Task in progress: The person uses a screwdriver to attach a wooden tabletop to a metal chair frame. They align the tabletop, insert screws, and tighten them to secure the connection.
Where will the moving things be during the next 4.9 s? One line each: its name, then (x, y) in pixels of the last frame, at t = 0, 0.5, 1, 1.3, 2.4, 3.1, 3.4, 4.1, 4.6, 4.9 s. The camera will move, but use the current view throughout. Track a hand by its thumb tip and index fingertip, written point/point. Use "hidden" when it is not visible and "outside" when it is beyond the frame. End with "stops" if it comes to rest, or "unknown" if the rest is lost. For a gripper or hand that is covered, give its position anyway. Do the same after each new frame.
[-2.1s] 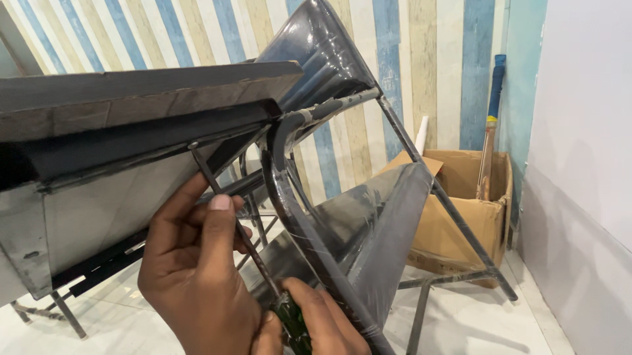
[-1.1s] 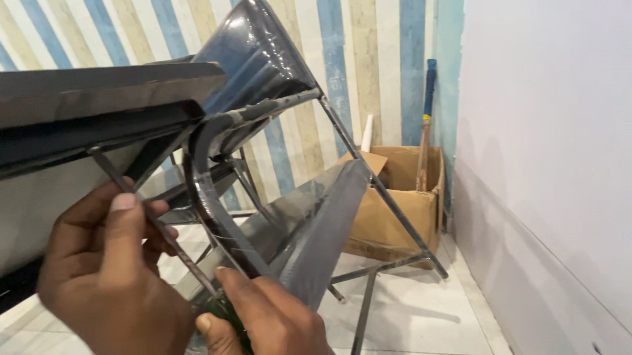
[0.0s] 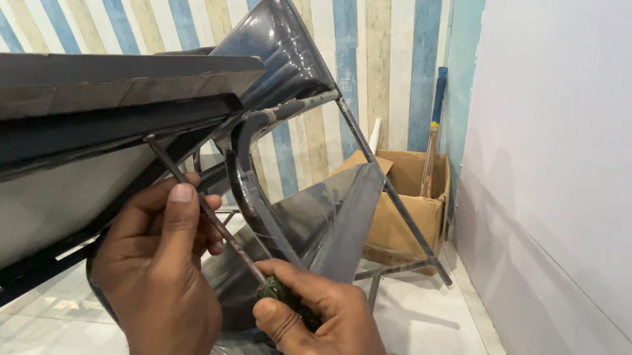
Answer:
green-handled screwdriver: (253, 270) (260, 265) (249, 291) (232, 310) (241, 306) (256, 294) (272, 254) (279, 269) (271, 280) (273, 277)
black metal chair with grey wooden tabletop: (232, 143) (232, 143) (227, 166) (230, 164) (224, 175) stops
left hand: (183, 188)/(192, 186) (156, 223)/(140, 214) (51, 187)/(22, 165) (106, 196)/(85, 190) (163, 192)/(197, 189) (153, 172)/(164, 176) (133, 157)/(142, 169) (152, 163)/(161, 170) (150, 162)/(165, 167) (142, 161)/(159, 166)
right hand: (257, 303)/(253, 276) (270, 292)/(259, 272) (247, 326)/(251, 289) (255, 319)/(216, 323) (231, 347)/(250, 311) (260, 346)/(293, 296) (288, 303)/(312, 264) (298, 304)/(313, 292) (286, 329)/(324, 303) (288, 315)/(298, 313)

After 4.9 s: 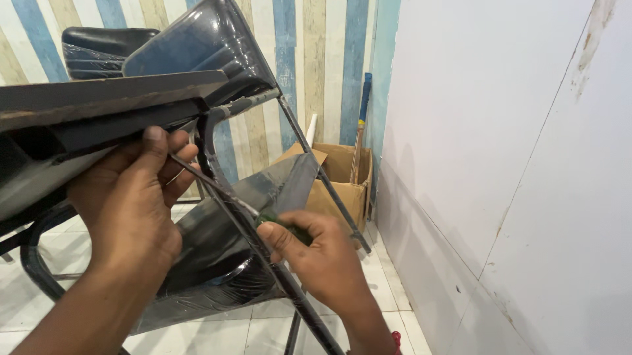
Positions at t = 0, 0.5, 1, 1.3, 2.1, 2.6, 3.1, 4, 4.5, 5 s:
green-handled screwdriver: (249, 209) (246, 207) (235, 215) (240, 212) (228, 232) (241, 211) (224, 242) (234, 240) (236, 227) (241, 231)
left hand: (158, 130)/(167, 135) (158, 136)/(167, 139) (156, 137)/(162, 138) (160, 132)/(167, 138) (152, 129)/(156, 149) (162, 130)/(161, 140) (163, 134)/(156, 140) (161, 134)/(151, 141) (159, 139)/(148, 145) (135, 156)/(130, 161)
right hand: (260, 231)/(263, 236) (255, 229)/(273, 217) (239, 247)/(257, 245) (242, 231)/(256, 217) (239, 227)/(239, 245) (235, 230)/(268, 221) (228, 252)/(222, 259) (253, 230)/(222, 242) (250, 236)/(254, 223) (269, 231)/(259, 227)

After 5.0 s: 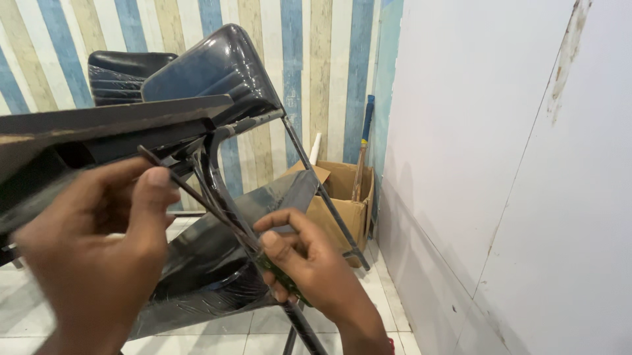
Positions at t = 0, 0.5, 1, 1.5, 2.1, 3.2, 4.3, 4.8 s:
green-handled screwdriver: (242, 237) (250, 148) (202, 109) (157, 63) (154, 90) (216, 122) (243, 196) (318, 229)
black metal chair with grey wooden tabletop: (209, 163) (209, 163) (165, 146) (143, 129) (147, 143) (173, 150) (155, 198) (205, 197)
left hand: (157, 168)/(152, 172) (110, 85)/(83, 93) (127, 122)/(122, 133) (102, 113)/(107, 125) (130, 123)/(119, 149) (169, 171)/(175, 142) (220, 163)/(230, 171) (270, 154)/(271, 173)
right hand: (267, 238)/(259, 235) (228, 184)/(235, 169) (179, 138)/(184, 107) (152, 89)/(195, 91) (149, 102)/(184, 104) (196, 126)/(241, 113) (216, 133)/(253, 190) (285, 165)/(316, 210)

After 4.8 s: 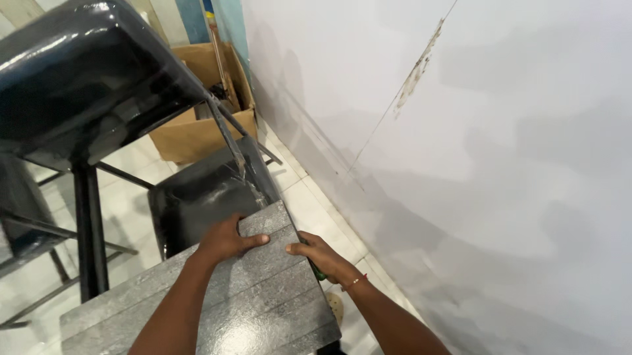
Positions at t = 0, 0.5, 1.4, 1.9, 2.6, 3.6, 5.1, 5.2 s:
green-handled screwdriver: (317, 271) (374, 257) (369, 245) (367, 238) (261, 296) (243, 299) (191, 349) (201, 346)
black metal chair with grey wooden tabletop: (212, 261) (251, 234) (258, 243) (265, 250) (253, 265) (230, 276) (223, 284) (226, 282)
left hand: (269, 244)/(244, 222) (332, 223)/(303, 216) (329, 233)/(311, 215) (244, 269)/(221, 254) (203, 285)/(194, 283) (180, 290)/(173, 288) (174, 288)/(166, 281) (178, 286)/(170, 280)
right hand: (286, 251)/(292, 240) (343, 233)/(335, 229) (356, 233)/(362, 230) (360, 246)/(366, 239) (257, 311)/(266, 299) (235, 320)/(245, 304) outside outside/(196, 353)

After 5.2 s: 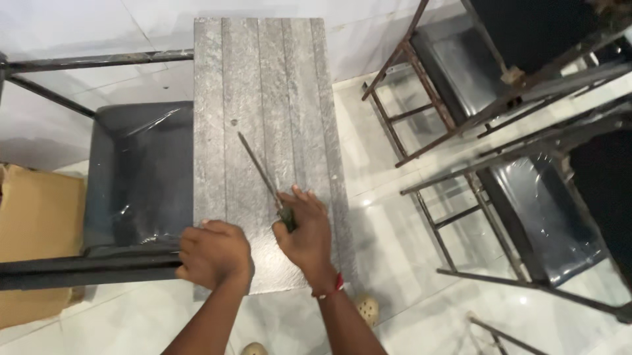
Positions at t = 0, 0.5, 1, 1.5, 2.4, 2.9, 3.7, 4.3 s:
green-handled screwdriver: (275, 195) (276, 216) (307, 300) (314, 266) (382, 253) (391, 272) (377, 283) (369, 325)
black metal chair with grey wooden tabletop: (222, 163) (231, 172) (230, 180) (220, 195) (269, 195) (280, 197) (269, 186) (264, 204)
left hand: (206, 222)/(197, 236) (207, 226)/(194, 239) (209, 226)/(184, 224) (204, 266)/(184, 278) (260, 262)/(247, 267) (261, 266)/(251, 275) (273, 289)/(237, 282) (261, 332)/(217, 321)
right hand: (280, 222)/(278, 202) (281, 242)/(281, 224) (315, 287)/(316, 280) (322, 258)/(320, 254) (370, 252)/(372, 247) (378, 274)/(381, 266) (362, 289)/(370, 278) (352, 328)/(364, 318)

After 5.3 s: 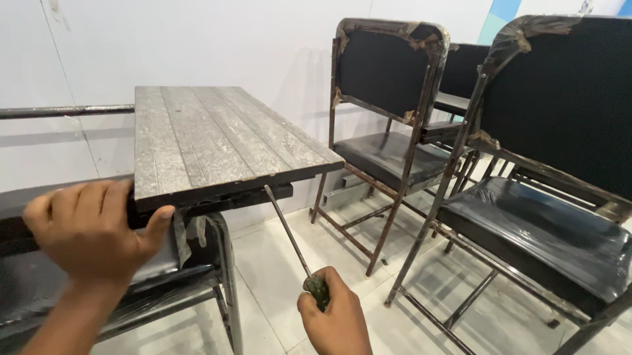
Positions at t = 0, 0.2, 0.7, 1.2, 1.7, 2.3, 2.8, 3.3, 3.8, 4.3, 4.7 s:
green-handled screwdriver: (305, 266) (295, 271) (320, 267) (315, 272) (316, 277) (316, 264) (317, 264) (305, 262) (309, 268) (304, 268) (317, 279)
left hand: (169, 204)/(117, 193) (181, 236)/(137, 218) (296, 222)/(291, 227) (290, 216)/(296, 223) (289, 209)/(293, 218) (288, 210)/(295, 216) (281, 209)/(289, 215) (284, 201)/(290, 210) (279, 206)/(288, 212) (289, 209)/(298, 214) (293, 212)/(306, 217)
right hand: (306, 295)/(312, 289) (307, 296)/(308, 284) (329, 291)/(330, 276) (321, 300)/(324, 275) (340, 285)/(312, 281) (324, 285)/(322, 263) (340, 267)/(322, 273) (317, 283)/(322, 258) (329, 274)/(314, 273) (315, 278)/(307, 276) (336, 283)/(319, 283)

